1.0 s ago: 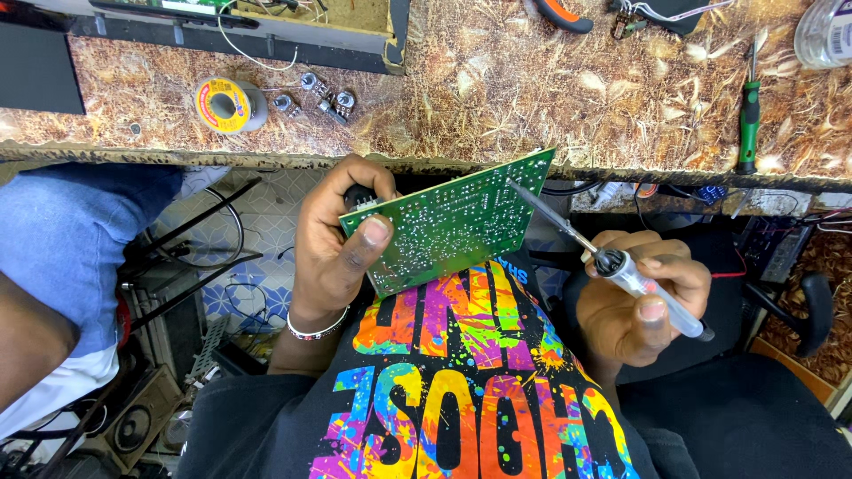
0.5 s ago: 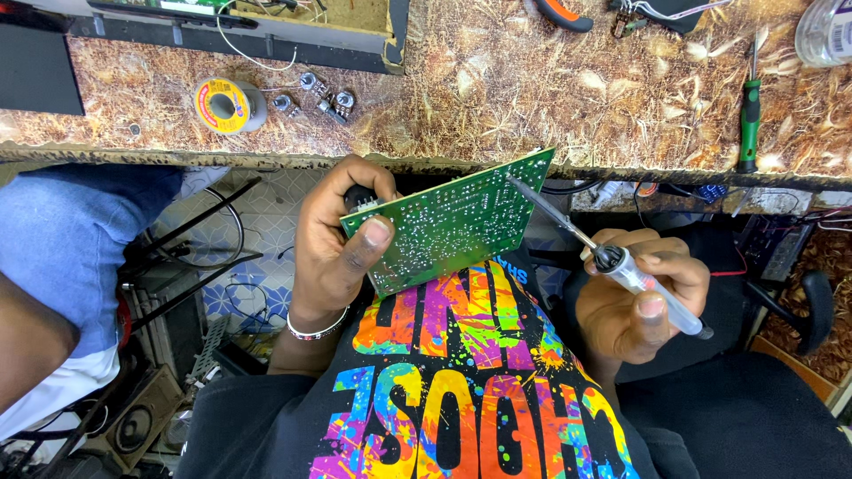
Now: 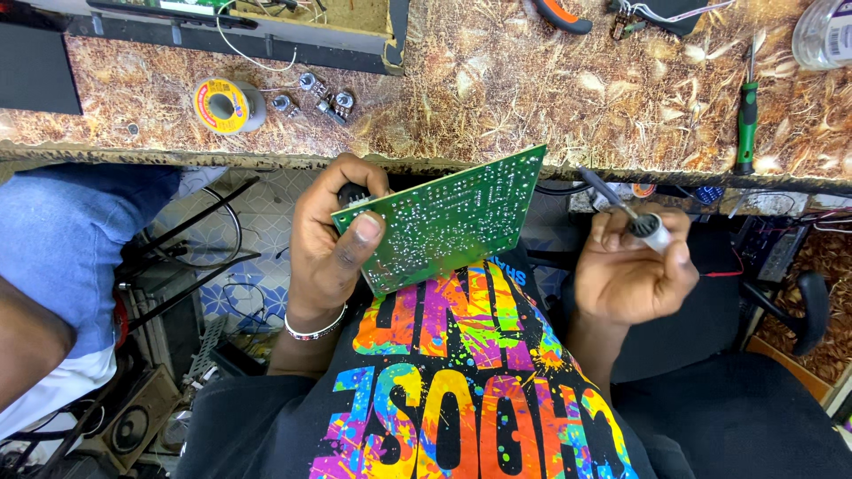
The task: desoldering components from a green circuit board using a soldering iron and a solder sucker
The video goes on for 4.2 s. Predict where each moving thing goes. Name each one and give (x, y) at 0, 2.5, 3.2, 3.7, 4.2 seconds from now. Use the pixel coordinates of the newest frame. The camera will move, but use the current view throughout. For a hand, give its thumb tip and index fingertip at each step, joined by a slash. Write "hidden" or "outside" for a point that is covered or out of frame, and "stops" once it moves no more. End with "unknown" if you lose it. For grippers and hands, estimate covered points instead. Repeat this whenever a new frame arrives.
green circuit board: (443, 221) hidden hidden (442, 221) (428, 209)
soldering iron with translucent handle: (643, 228) hidden (608, 258) (610, 258) (619, 212)

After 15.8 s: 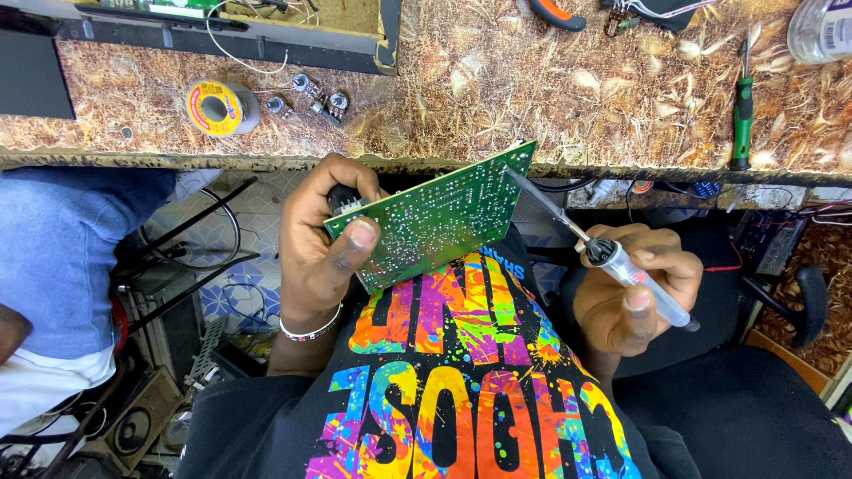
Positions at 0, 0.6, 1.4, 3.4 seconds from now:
green circuit board: (433, 220) (430, 216) (402, 197) (479, 238)
soldering iron with translucent handle: (606, 254) (637, 254) (617, 206) hidden
left hand: (239, 192)/(246, 205) (238, 189)/(244, 203) (222, 167)/(230, 182) (272, 207)/(284, 228)
right hand: (743, 240)/(734, 255) (751, 233)/(742, 248) (698, 221)/(693, 231) outside

